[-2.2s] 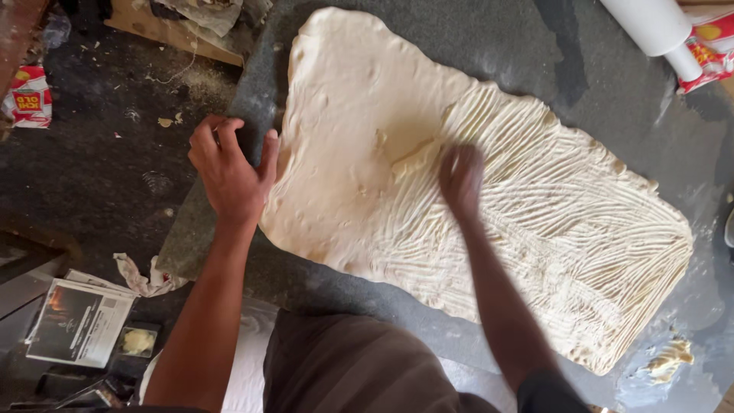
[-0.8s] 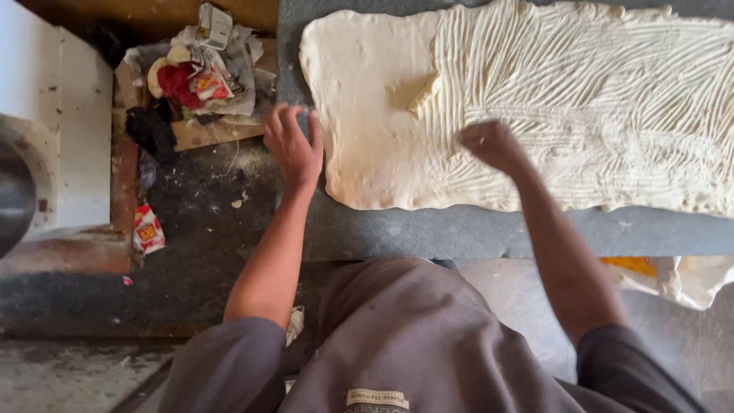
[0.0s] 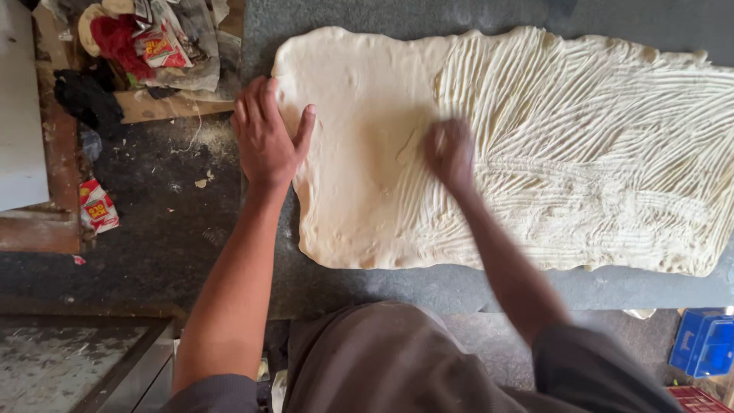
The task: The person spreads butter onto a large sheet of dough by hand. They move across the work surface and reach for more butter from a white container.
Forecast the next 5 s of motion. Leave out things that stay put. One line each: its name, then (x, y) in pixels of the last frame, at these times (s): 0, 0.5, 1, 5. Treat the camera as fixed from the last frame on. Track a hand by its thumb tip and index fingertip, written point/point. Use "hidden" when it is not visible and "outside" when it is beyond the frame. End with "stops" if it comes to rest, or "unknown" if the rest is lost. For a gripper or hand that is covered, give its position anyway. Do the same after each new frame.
left hand: (311, 109)/(271, 81) (302, 124)/(259, 100) (301, 116)/(260, 94) unknown
right hand: (432, 136)/(434, 131) (394, 243)/(393, 241) (420, 144)/(429, 131) (500, 202)/(498, 202)

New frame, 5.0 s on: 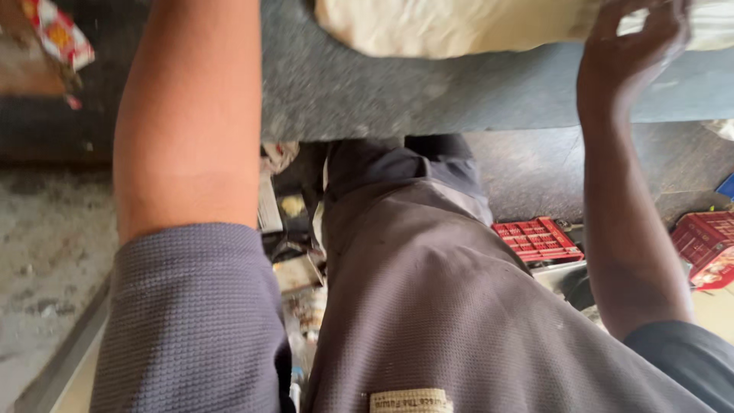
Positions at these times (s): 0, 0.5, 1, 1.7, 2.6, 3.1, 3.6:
right hand: (624, 8)/(622, 6) (639, 3)/outside outside outside outside outside outside

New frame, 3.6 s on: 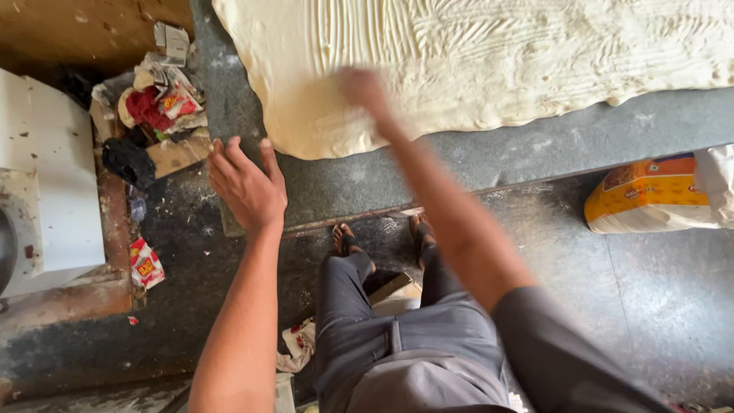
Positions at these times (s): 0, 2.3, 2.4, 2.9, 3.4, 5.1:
left hand: (266, 140)/(235, 136) (307, 131)/(271, 126) (306, 131)/(272, 128) (291, 129)/(259, 128) (297, 133)/(268, 131) (296, 164)/(274, 160)
right hand: (340, 74)/(350, 65) outside (314, 22)/(316, 16) (427, 10)/outside (637, 76)/(630, 85) (567, 79)/(572, 73)

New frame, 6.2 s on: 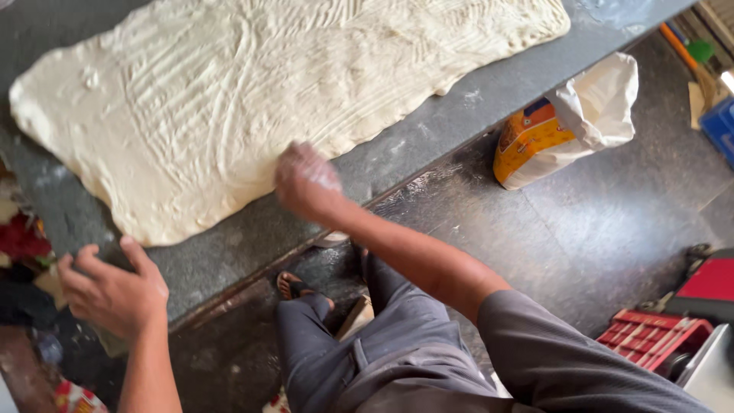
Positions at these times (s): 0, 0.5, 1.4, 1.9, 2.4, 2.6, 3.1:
left hand: (131, 252)/(102, 257) (128, 238)/(95, 248) (110, 244)/(77, 253) (94, 263)/(56, 271) (78, 281)/(40, 289) (76, 293)/(36, 302) (75, 313)/(34, 324)

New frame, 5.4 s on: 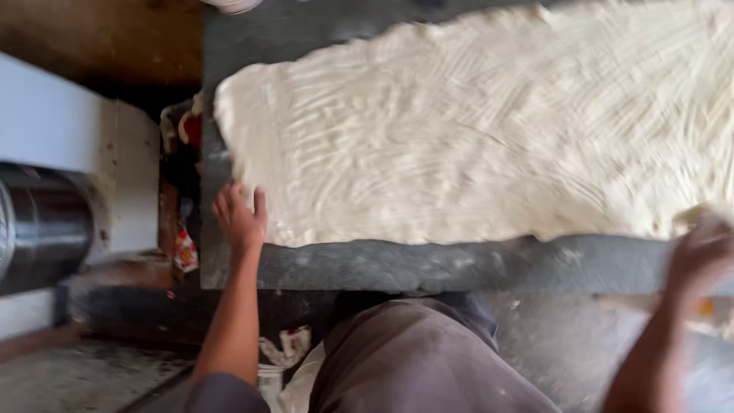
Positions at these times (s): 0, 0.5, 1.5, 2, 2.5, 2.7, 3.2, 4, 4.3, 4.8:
lump of pale yellow butter: hidden (250, 161) (246, 123) (221, 153) (221, 153) (221, 153) hidden hidden hidden hidden
left hand: (261, 188)/(241, 181) (215, 171)/(202, 162) (219, 185)/(208, 176) (216, 181)/(206, 174) (212, 186)/(199, 179) (217, 186)/(207, 178) (211, 184)/(196, 170) (211, 183)/(210, 181) (211, 180)/(208, 175) (215, 186)/(208, 177)

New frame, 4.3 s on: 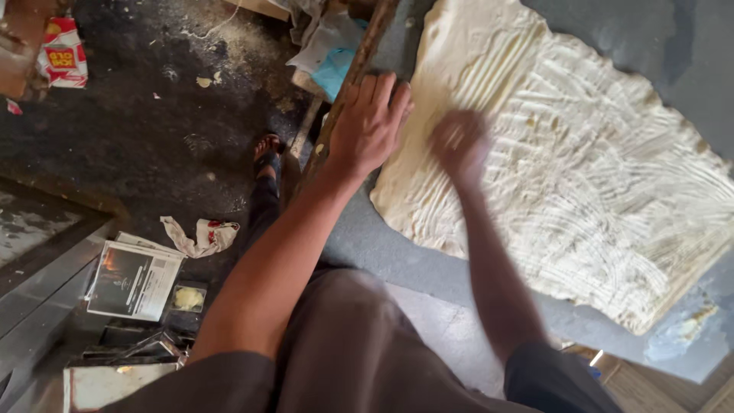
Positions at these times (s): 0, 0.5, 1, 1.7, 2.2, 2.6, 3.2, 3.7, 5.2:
left hand: (413, 107)/(403, 92) (395, 109)/(396, 90) (388, 109)/(400, 90) (389, 111)/(397, 97) (387, 114)/(399, 94) (380, 116)/(391, 96) (379, 134)/(389, 103) (336, 91)/(349, 72) (613, 265)/(630, 247)
right hand: (450, 122)/(453, 118) (403, 188)/(407, 182) unknown

